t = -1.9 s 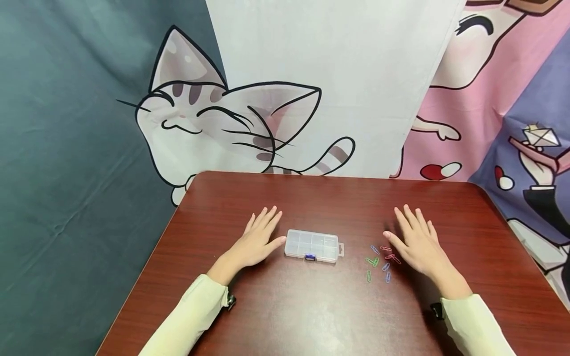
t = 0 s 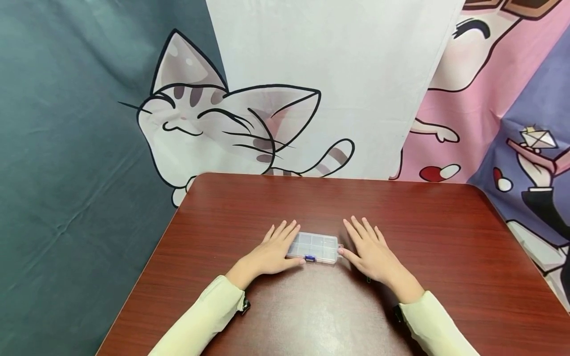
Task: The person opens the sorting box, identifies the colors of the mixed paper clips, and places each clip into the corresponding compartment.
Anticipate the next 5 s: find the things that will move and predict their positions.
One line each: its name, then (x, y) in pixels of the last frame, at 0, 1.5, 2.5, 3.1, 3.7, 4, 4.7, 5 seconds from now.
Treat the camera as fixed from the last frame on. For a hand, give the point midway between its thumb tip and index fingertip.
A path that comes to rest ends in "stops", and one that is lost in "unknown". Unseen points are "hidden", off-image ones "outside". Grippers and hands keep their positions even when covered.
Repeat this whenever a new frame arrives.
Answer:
right hand: (341, 236) (321, 248) (316, 244) (318, 246) (318, 238) (321, 239) (322, 237) (323, 233)

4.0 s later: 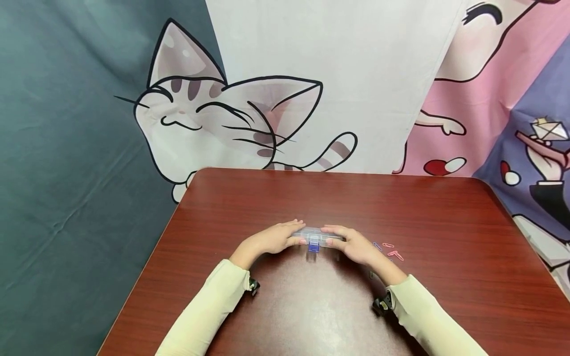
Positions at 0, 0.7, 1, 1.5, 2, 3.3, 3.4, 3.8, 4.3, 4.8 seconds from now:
right hand: (324, 236) (324, 234) (325, 230) (328, 219) (330, 210) (339, 204) (342, 204) (362, 204) (385, 216) (398, 236)

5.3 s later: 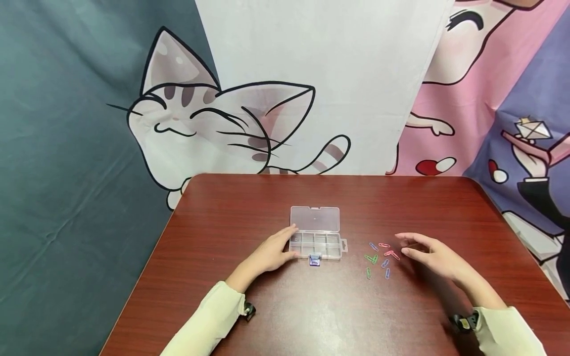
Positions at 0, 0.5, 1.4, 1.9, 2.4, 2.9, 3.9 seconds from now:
right hand: (401, 244) (402, 254) (398, 259) (398, 260) (394, 257) (392, 257) (392, 252)

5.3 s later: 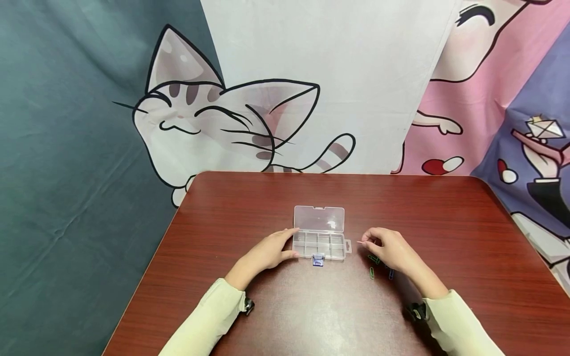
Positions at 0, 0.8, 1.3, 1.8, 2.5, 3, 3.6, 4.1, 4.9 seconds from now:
red paper clip: (362, 242) (348, 244) (342, 245) (337, 252) stops
right hand: (364, 245) (350, 247) (344, 247) (344, 247) (369, 237) (386, 238) (391, 245) stops

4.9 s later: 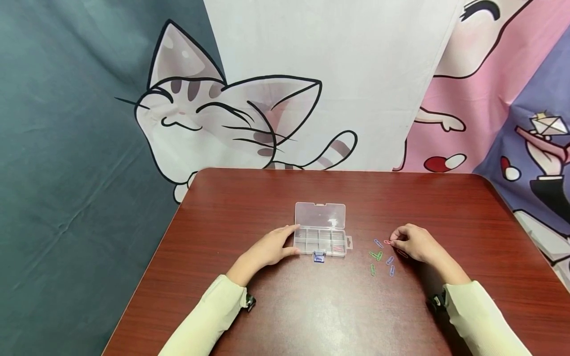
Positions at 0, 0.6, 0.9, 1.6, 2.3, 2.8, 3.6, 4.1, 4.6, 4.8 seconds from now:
red paper clip: (388, 241) (388, 241) (387, 234) (375, 233) (359, 234) (351, 237) (340, 246) hidden hidden hidden
right hand: (393, 245) (395, 244) (392, 238) (378, 237) (364, 236) (354, 239) (344, 241) (354, 237) (377, 237) (385, 237)

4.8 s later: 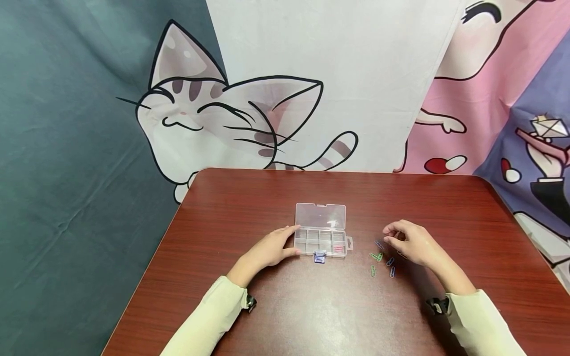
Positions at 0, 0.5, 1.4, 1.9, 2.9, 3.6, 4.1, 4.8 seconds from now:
red paper clip: (403, 254) (403, 254) (401, 253) (400, 253) (390, 242) (373, 238) (362, 238) (350, 239)
right hand: (386, 238) (397, 243) (407, 256) (406, 259) (394, 245) (378, 241) (366, 239) (354, 241)

